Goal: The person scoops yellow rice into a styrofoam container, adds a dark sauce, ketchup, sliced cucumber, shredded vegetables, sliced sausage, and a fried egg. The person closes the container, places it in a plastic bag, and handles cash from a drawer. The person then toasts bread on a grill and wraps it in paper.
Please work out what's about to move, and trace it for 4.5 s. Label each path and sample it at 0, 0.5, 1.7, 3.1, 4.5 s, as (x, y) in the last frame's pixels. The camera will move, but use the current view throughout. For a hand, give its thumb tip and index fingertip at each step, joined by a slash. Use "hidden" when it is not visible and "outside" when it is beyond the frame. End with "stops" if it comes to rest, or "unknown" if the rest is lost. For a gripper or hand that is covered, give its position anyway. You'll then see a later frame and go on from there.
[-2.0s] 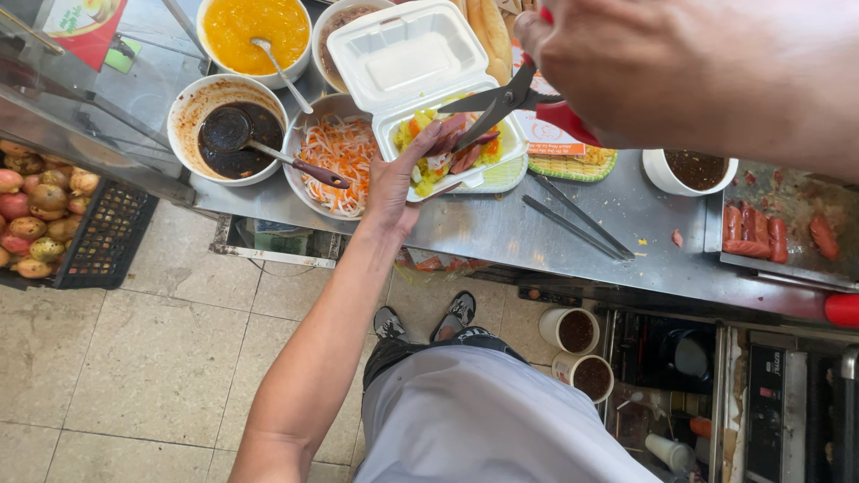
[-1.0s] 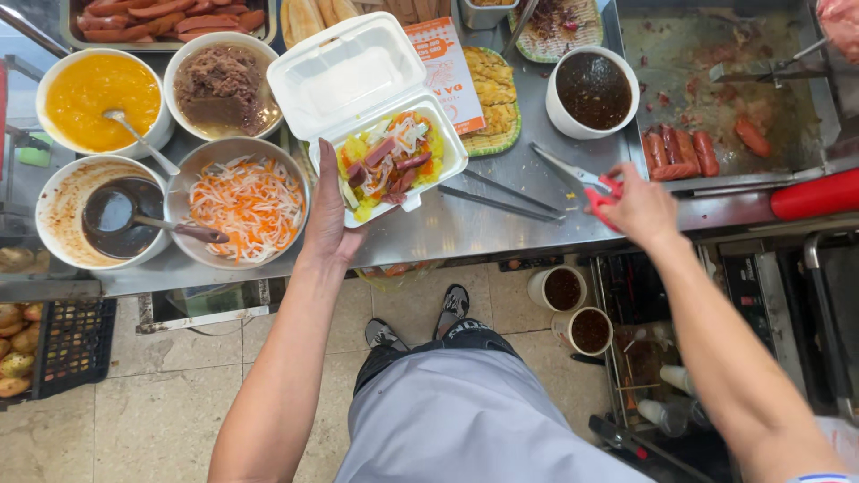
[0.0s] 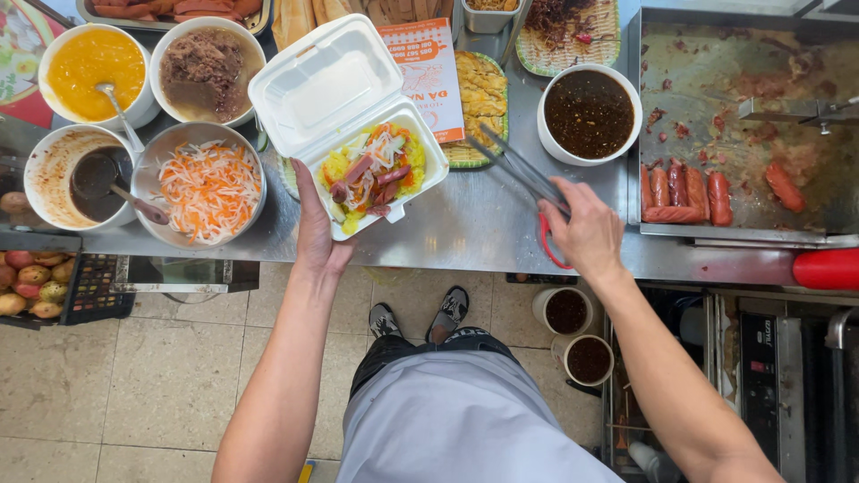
white styrofoam clamshell container: (349, 125) (323, 140) (384, 131) (615, 72) (617, 81)
metal tongs: (521, 169) (503, 175) (475, 215) (738, 161) (682, 101)
piece of fried egg: hidden (445, 144) (362, 191) (586, 147) (592, 155)
left hand: (293, 164)/(342, 139) (260, 173)/(318, 146) (312, 128)/(389, 133) (558, 87)/(589, 87) (564, 95)/(590, 97)
right hand: (539, 204)/(550, 182) (519, 201)/(534, 175) (493, 251)/(493, 206) (740, 179)/(757, 167) (708, 131)/(724, 105)

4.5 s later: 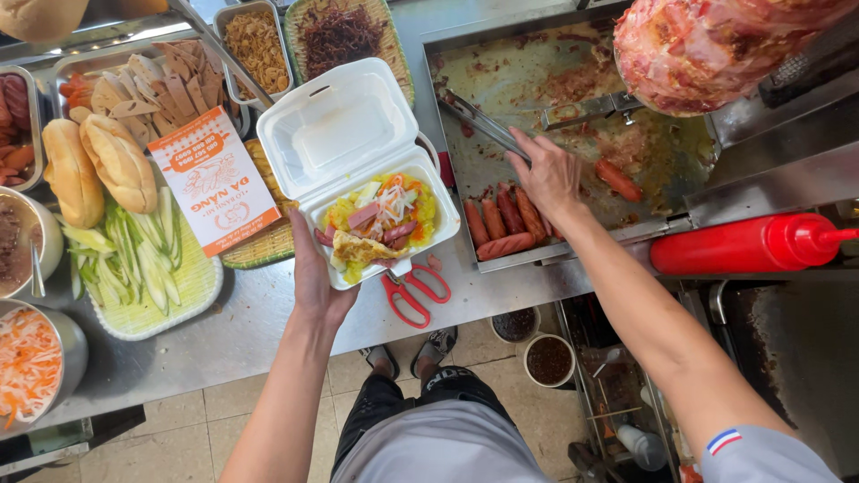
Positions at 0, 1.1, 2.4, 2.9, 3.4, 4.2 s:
white styrofoam clamshell container: (357, 172) (377, 171) (51, 327) outside outside outside
metal tongs: (489, 127) (546, 148) (136, 350) outside outside outside
piece of fried egg: (360, 250) (384, 235) (103, 381) outside outside outside
left hand: (294, 212)/(344, 190) (311, 206)/(374, 182) outside/(54, 326) outside outside outside
right hand: (509, 159)/(512, 131) (575, 198)/(580, 153) (187, 360)/(145, 318) outside outside outside

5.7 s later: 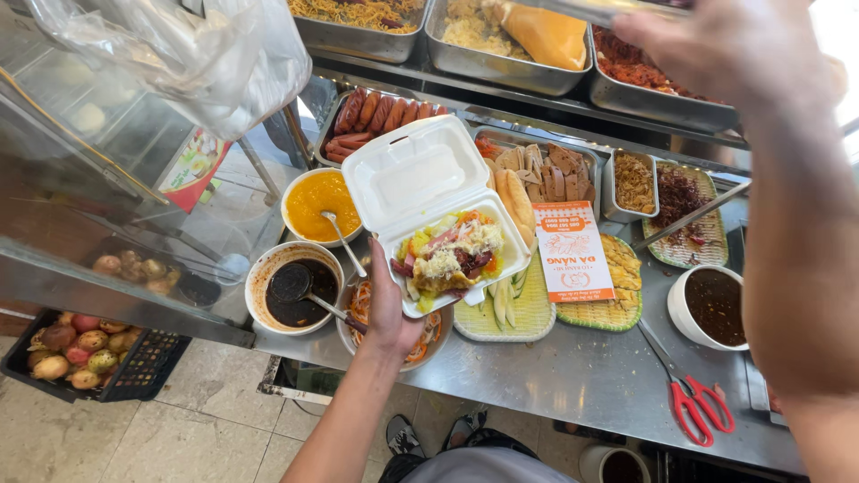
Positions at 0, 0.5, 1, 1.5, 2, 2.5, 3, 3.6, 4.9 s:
white styrofoam clamshell container: (436, 215) (467, 251) (537, 258) (612, 240) (607, 237) (630, 248) (634, 278) (496, 276) (204, 449)
metal tongs: (611, 8) (600, 323) (752, 305) (697, 205) (695, 204) (830, 264) (796, 347) (645, 342) hidden
metal ladle with brown handle: (322, 303) (322, 303) (322, 303) (322, 303) (322, 303) (322, 303) (322, 303) (322, 303) (310, 279)
piece of fried egg: (440, 280) (469, 325) (531, 327) (611, 294) (607, 286) (629, 294) (634, 334) (496, 339) outside
left hand: (375, 237)/(417, 215) (408, 278)/(452, 263) (485, 279)/(520, 265) (570, 257)/(596, 248) (569, 251)/(593, 244) (592, 257)/(613, 251) (589, 288)/(612, 281) (444, 306)/(477, 280) outside/(200, 469)
right hand: (635, 41)/(659, 12) (647, 356)/(641, 308) (784, 343)/(785, 314) (711, 223)/(711, 199) (711, 221)/(715, 210) (851, 292)/(851, 269) (817, 381)/(811, 342) (666, 383)/(666, 353) (339, 295)/(334, 280)

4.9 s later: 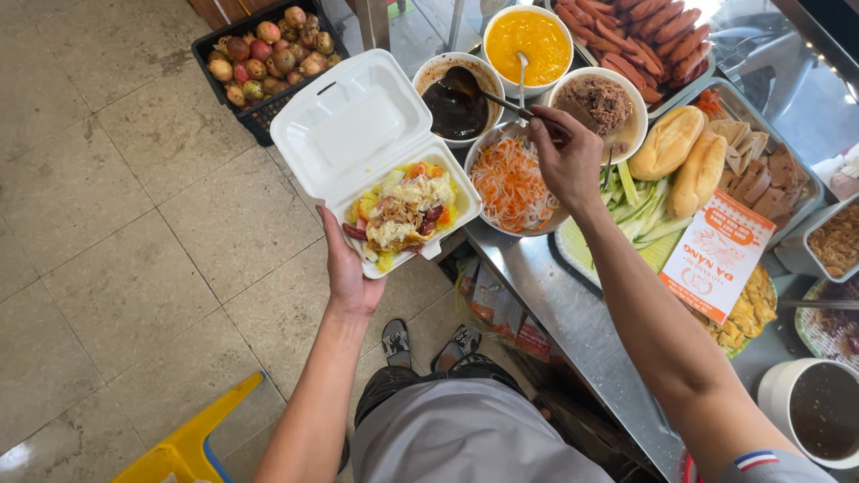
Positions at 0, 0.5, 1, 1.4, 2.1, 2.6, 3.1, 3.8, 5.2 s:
white styrofoam clamshell container: (376, 164) (366, 157) (366, 150) (356, 166) (354, 134) (431, 175) (607, 305) (700, 371) (689, 243)
metal ladle with brown handle: (503, 103) (562, 82) (534, 180) (572, 145) (543, 175) (534, 162) (479, 140) stops
piece of fried egg: (393, 237) (409, 224) (423, 217) (401, 242) (381, 209) (411, 268) (589, 329) hidden hidden
left hand: (321, 211)/(359, 180) (334, 224)/(355, 190) (327, 225)/(356, 184) (291, 250)/(334, 200) (274, 212)/(318, 173) (333, 215)/(398, 193) (574, 229)/(620, 266) (735, 368)/(752, 380) (703, 266)/(705, 282)
right hand: (538, 123)/(539, 109) (651, 95)/(634, 92) (654, 203)/(634, 195) (711, 225)/(693, 206) (654, 252)/(639, 239) (529, 167)/(530, 155) (717, 290)/(673, 249) (833, 434)/(815, 385) (737, 239)/(756, 255)

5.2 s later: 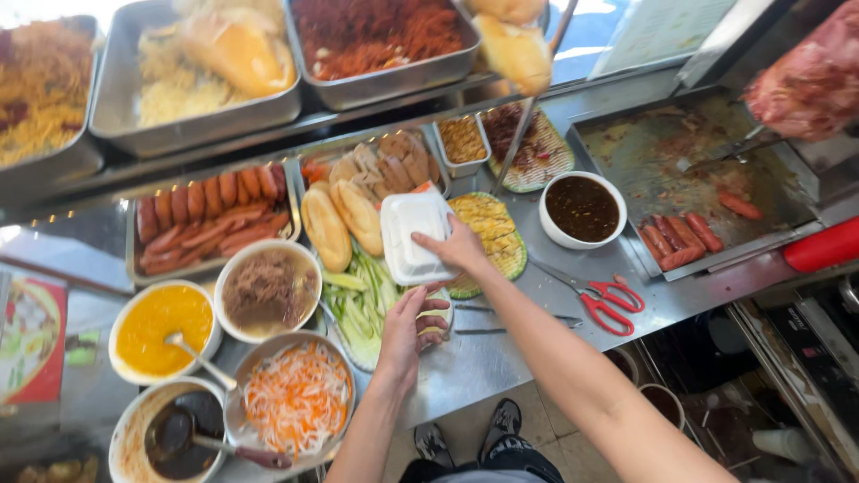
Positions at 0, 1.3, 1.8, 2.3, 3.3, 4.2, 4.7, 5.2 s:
white plastic spoon: hidden hidden hidden outside (428, 260) hidden hidden hidden
clear plastic bag: hidden hidden hidden hidden hidden outside outside (549, 357)
left hand: (418, 290)/(436, 287) outside outside outside (330, 356)/(345, 344) outside outside (603, 406)/(584, 379)

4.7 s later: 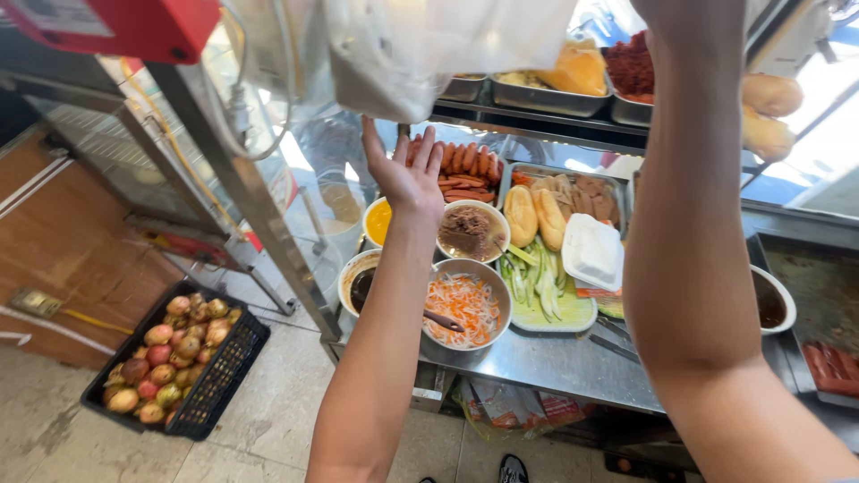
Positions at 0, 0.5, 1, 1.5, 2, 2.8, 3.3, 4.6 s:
clear plastic bag: (497, 34) (696, 269) (728, 380) (700, 404) (641, 342) (642, 307) stops
green banknote: (715, 117) (715, 117) (715, 117) (715, 117) (715, 117) (715, 117) (686, 178) (400, 377)
metal cash drawer: (429, 385) (429, 385) (429, 385) (429, 385) (429, 385) (429, 385) (429, 385) (365, 397)
left hand: (365, 120)/(365, 115) (780, 323)/(766, 308) (729, 300)/(724, 306) (737, 359)/(727, 353) (598, 279)/(598, 285) (700, 289)/(684, 255) (699, 248)/(691, 245) (318, 472)/(343, 452)
right hand: (542, 16)/(540, 22) (789, 339)/(799, 343) (820, 359)/(811, 360) (788, 355)/(797, 335) (796, 369)/(807, 348) (814, 153)/(791, 151) (770, 160)/(756, 156) (377, 392)/(368, 381)

